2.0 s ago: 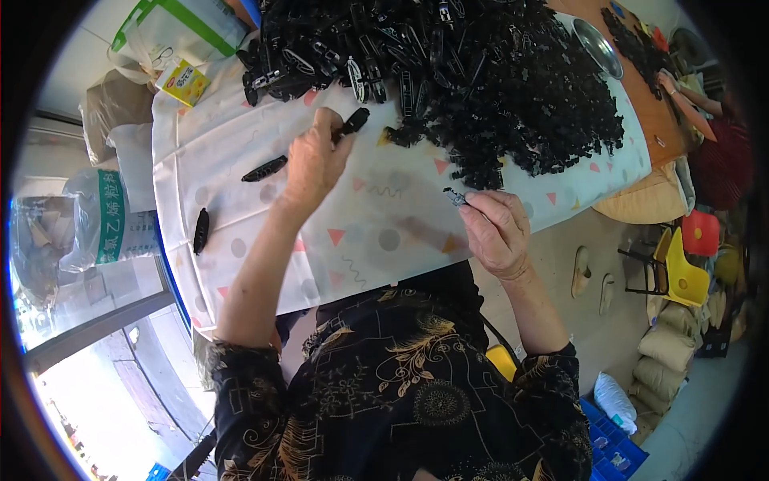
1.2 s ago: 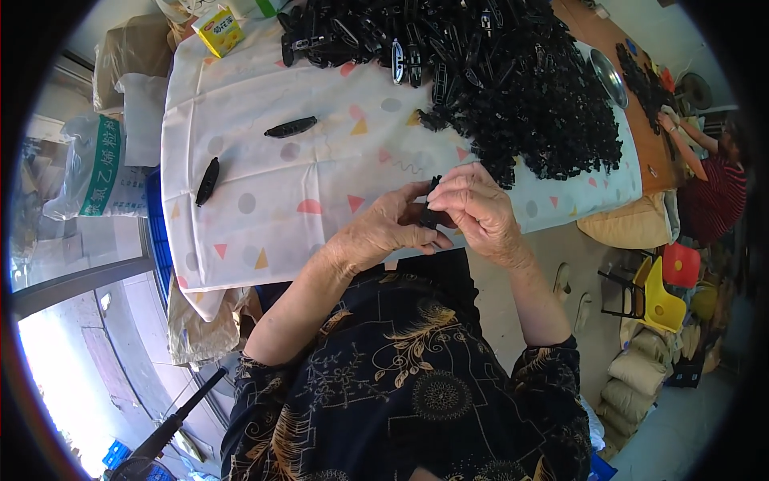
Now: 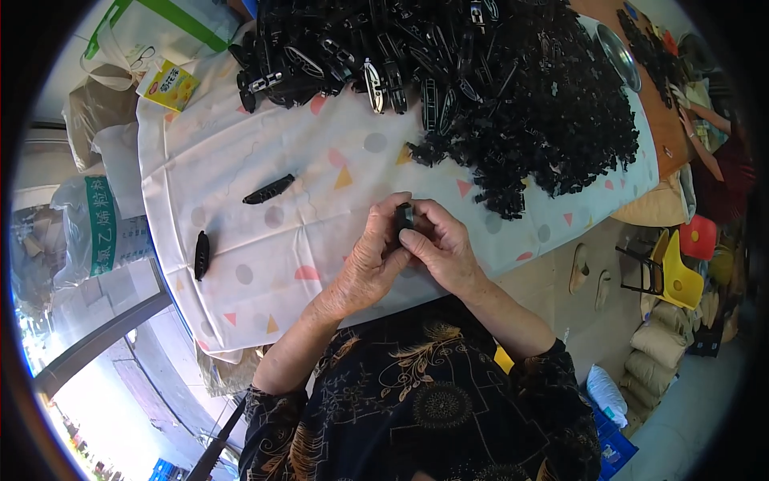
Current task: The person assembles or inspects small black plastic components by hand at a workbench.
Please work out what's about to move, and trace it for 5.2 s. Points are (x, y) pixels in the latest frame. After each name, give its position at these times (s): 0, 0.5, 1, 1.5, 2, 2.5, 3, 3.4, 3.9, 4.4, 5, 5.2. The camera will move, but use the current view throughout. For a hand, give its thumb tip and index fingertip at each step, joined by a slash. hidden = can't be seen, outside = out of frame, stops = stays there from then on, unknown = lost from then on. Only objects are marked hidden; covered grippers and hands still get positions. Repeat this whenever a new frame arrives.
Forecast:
black oval hair clip: (404, 221) (336, 214) (303, 211) stops
black oval hair clip: (374, 85) (374, 85) (374, 82) (428, 190) (442, 212) (428, 200) (392, 200) (332, 208) stops
black oval hair clip: (395, 89) (395, 89) (395, 89) (395, 89) (395, 89) (395, 89) (395, 89) (395, 89) (415, 134) (446, 196) (444, 211) (436, 204)
small black clip insert: hidden (414, 152) (461, 169) (456, 205) (450, 216) hidden hidden hidden hidden hidden hidden hidden
small black clip insert: hidden hidden hidden hidden hidden hidden hidden hidden (487, 165) (468, 203) hidden hidden
left hand: (409, 250)/(405, 195) (310, 245)/(352, 205) (382, 88)/(357, 72) (425, 191)/(420, 171) (444, 228)/(433, 188) (440, 221)/(423, 185) (397, 230)/(385, 172) (395, 116)/(377, 92) (428, 135)/(413, 125) (457, 220)/(444, 184) (455, 230)/(439, 190) (441, 229)/(429, 191)
right hand: (405, 234)/(399, 205) (426, 171)/(425, 159) (461, 179)/(465, 174) (460, 214)/(461, 208) (454, 223)/(454, 221) (437, 212)/(438, 202) (391, 218)/(391, 198) (413, 155)/(421, 137) (503, 159)/(494, 154) (473, 214)/(475, 205) (451, 222)/(453, 218) (440, 216)/(441, 195)

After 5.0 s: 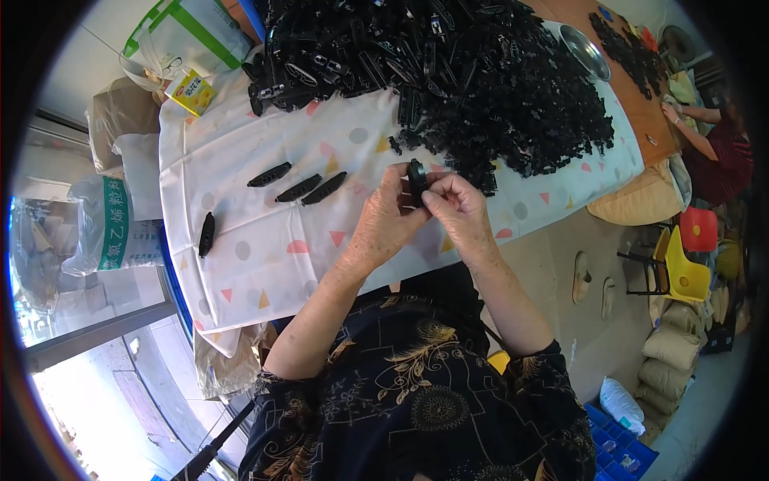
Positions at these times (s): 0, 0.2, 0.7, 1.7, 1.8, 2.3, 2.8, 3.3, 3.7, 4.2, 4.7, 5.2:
black oval hair clip: (417, 183) (411, 180) (381, 152) (336, 187) stops
black oval hair clip: hidden hidden hidden (395, 111) (392, 119) (430, 177) (425, 175) (399, 189) (363, 191) (298, 179) stops
black oval hair clip: hidden hidden hidden (410, 119) (410, 119) (410, 119) (410, 119) (410, 119) (410, 119) (417, 115) (411, 147) (431, 193)
small black clip insert: hidden hidden hidden (445, 145) (445, 150) (440, 175) hidden hidden hidden hidden hidden hidden
small black clip insert: hidden hidden hidden hidden hidden hidden hidden hidden hidden (408, 153) (450, 166) (448, 192)
left hand: (431, 204)/(415, 171) (421, 210)/(409, 177) (387, 198)/(381, 149) (393, 119)/(383, 102) (392, 123)/(385, 107) (422, 176)/(425, 154) (418, 183)/(419, 154) (404, 220)/(390, 172) (364, 202)/(362, 164) (412, 123)/(404, 112) (413, 146)/(407, 147) (426, 185)/(425, 185)
right hand: (427, 196)/(429, 194) (417, 195)/(417, 177) (384, 185)/(382, 168) (453, 145)/(455, 139) (453, 151)/(455, 146) (446, 181)/(445, 179) (440, 178)/(439, 177) (394, 205)/(389, 189) (377, 193)/(375, 179) (414, 161)/(419, 153) (464, 172)/(462, 165) (454, 201)/(455, 189)

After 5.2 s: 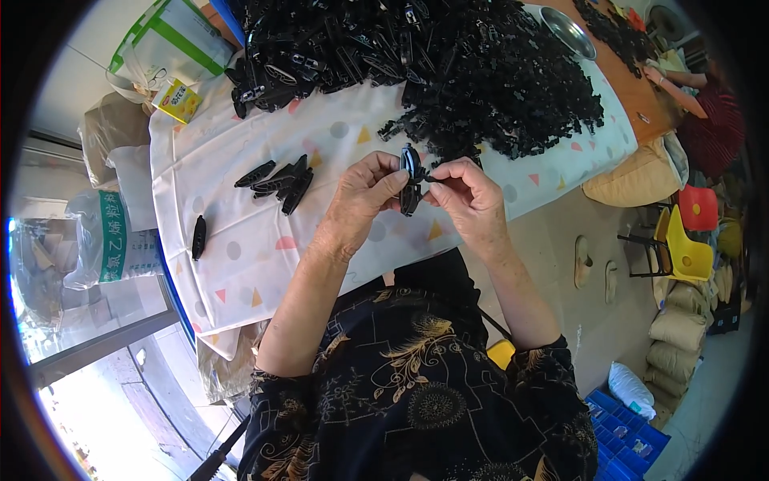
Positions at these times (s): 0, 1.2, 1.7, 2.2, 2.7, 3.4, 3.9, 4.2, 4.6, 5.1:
black oval hair clip: (255, 173) (255, 173) (255, 173) (255, 173) (236, 173) (219, 183) (209, 189) stops
black oval hair clip: (270, 189) (270, 189) (270, 189) (270, 189) (227, 198) (219, 209) stops
black oval hair clip: (410, 179) (397, 176) (392, 168) (361, 157) (278, 156) (249, 161) stops
black oval hair clip: hidden hidden hidden hidden hidden hidden (378, 146) (410, 180) (412, 211) (415, 217)
small black clip insert: (428, 177) (409, 173) hidden hidden hidden hidden hidden hidden hidden hidden
small black clip insert: hidden hidden hidden hidden hidden (426, 136) (442, 166) (430, 173) (423, 192) hidden
left hand: (404, 172)/(404, 172) (390, 173)/(392, 169) (385, 166)/(385, 161) (371, 183)/(355, 134) (286, 176)/(276, 136) (273, 85)/(281, 74) (367, 150)/(375, 136) (400, 179)/(411, 158) (407, 200)/(426, 194) (414, 210)/(433, 203)
right hand: (434, 186)/(435, 173) (412, 180)/(415, 182) (403, 173)/(406, 173) (360, 170)/(358, 148) (391, 148)/(388, 132) (429, 144)/(430, 133) (458, 179)/(454, 174) (448, 185)/(448, 178) (440, 190)/(431, 191) (432, 204)/(421, 203)

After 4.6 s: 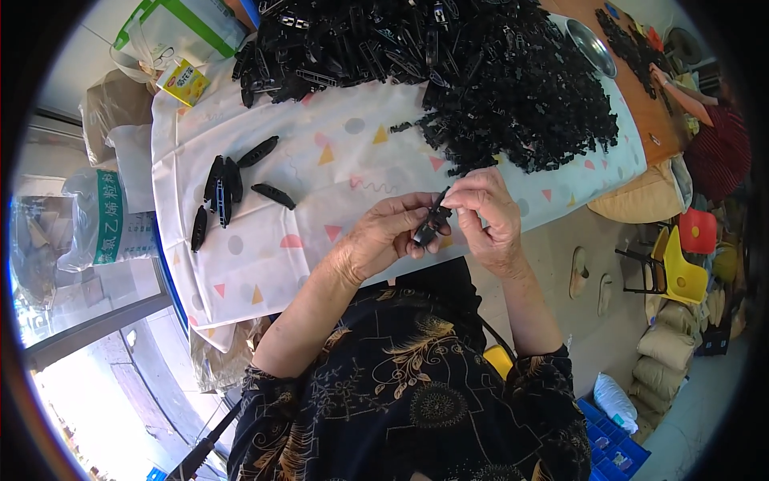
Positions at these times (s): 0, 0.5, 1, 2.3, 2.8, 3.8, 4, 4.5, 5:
black oval hair clip: (431, 222) (433, 231) (412, 196) (368, 170) (368, 166) (295, 175) stops
black oval hair clip: hidden hidden hidden hidden hidden hidden hidden (389, 164) (417, 195)
small black clip insert: (400, 126) (400, 126) (400, 126) (400, 126) (400, 126) (400, 134) (397, 128) (432, 172) (432, 198)
left hand: (424, 209)/(442, 203) (431, 220)/(449, 212) (416, 210)/(420, 184) (385, 202)/(375, 158) (386, 205)/(375, 157) (323, 98)/(334, 80) (315, 86)/(326, 71) (378, 151)/(392, 140) (404, 181)/(420, 174)
right hand: (459, 202)/(451, 203) (448, 214)/(439, 213) (424, 199)/(419, 189) (389, 179)/(389, 186) (375, 175)/(377, 161) (419, 137)/(413, 128) (411, 138)/(409, 132) (434, 177)/(439, 176) (449, 201)/(450, 196)

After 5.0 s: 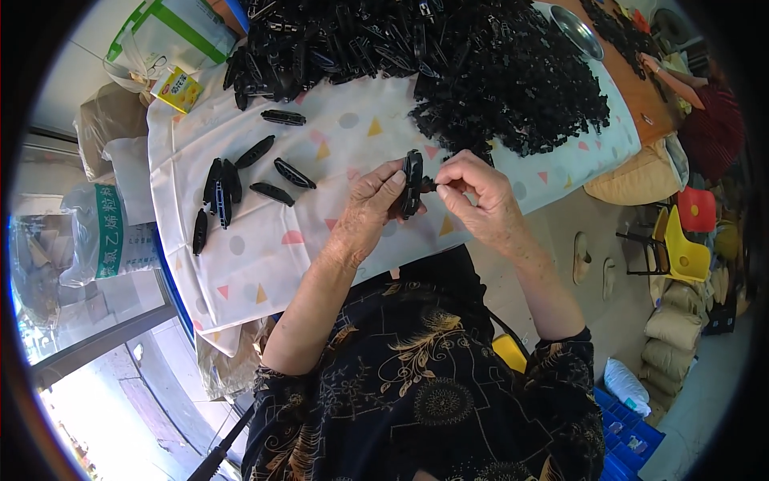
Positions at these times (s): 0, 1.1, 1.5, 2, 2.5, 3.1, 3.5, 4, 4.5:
black oval hair clip: (412, 183) (389, 173) (378, 168) (322, 223) stops
black oval hair clip: (284, 117) (284, 117) (284, 117) (289, 120) (380, 153) (431, 192) (420, 183) (406, 172) (411, 167)
small black clip insert: hidden hidden hidden (417, 126) (423, 149) (449, 182) (431, 180) hidden hidden
left hand: (399, 169)/(414, 163) (398, 200)/(381, 153) (383, 193)/(373, 144) (281, 128)/(294, 110) (376, 154)/(387, 138) (425, 190)/(433, 169) (416, 187)/(418, 161) (413, 193)/(407, 161) (417, 191)/(415, 153)
right hand: (445, 186)/(445, 181) (395, 179)/(387, 158) (377, 177)/(374, 158) (426, 134)/(426, 123) (430, 152)/(433, 152) (454, 190)/(454, 189) (440, 184)/(438, 186) (419, 179)/(417, 171) (419, 178)/(423, 157)

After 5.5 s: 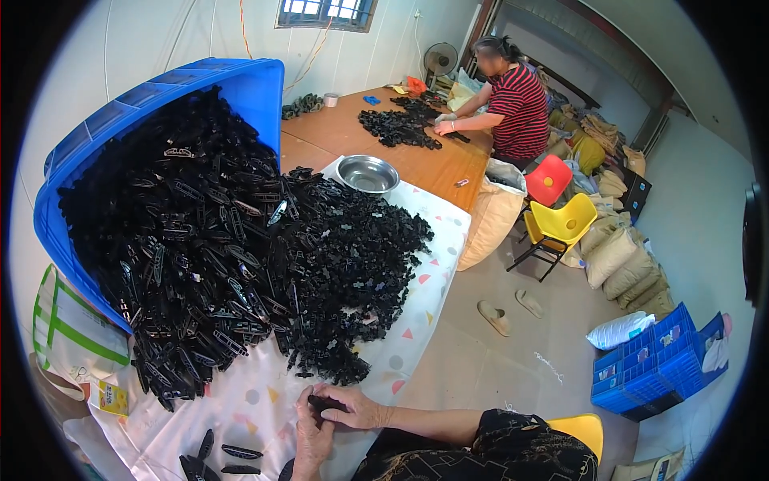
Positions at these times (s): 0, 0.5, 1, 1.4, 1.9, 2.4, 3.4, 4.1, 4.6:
black oval hair clip: (240, 469) (240, 469) (240, 469) (217, 474) hidden hidden hidden hidden hidden
black oval hair clip: (287, 470) (287, 470) (287, 470) (287, 470) (287, 470) (287, 470) outside hidden hidden
black oval hair clip: (322, 406) (320, 407) (291, 395) hidden hidden hidden hidden hidden hidden
left hand: (329, 422)/(310, 389) (326, 421)/(310, 389) (303, 397)/(283, 394) (232, 413)/(210, 410) (176, 463)/(161, 460) outside outside (284, 340)/(296, 322) (284, 342)/(296, 324)
right hand: (324, 414)/(316, 395) (323, 414)/(315, 400) (329, 382)/(326, 382) (328, 388)/(326, 389) (330, 390)/(329, 391) (325, 393)/(325, 393) (325, 404)/(327, 404) (333, 390)/(317, 368) (328, 365)/(320, 350)

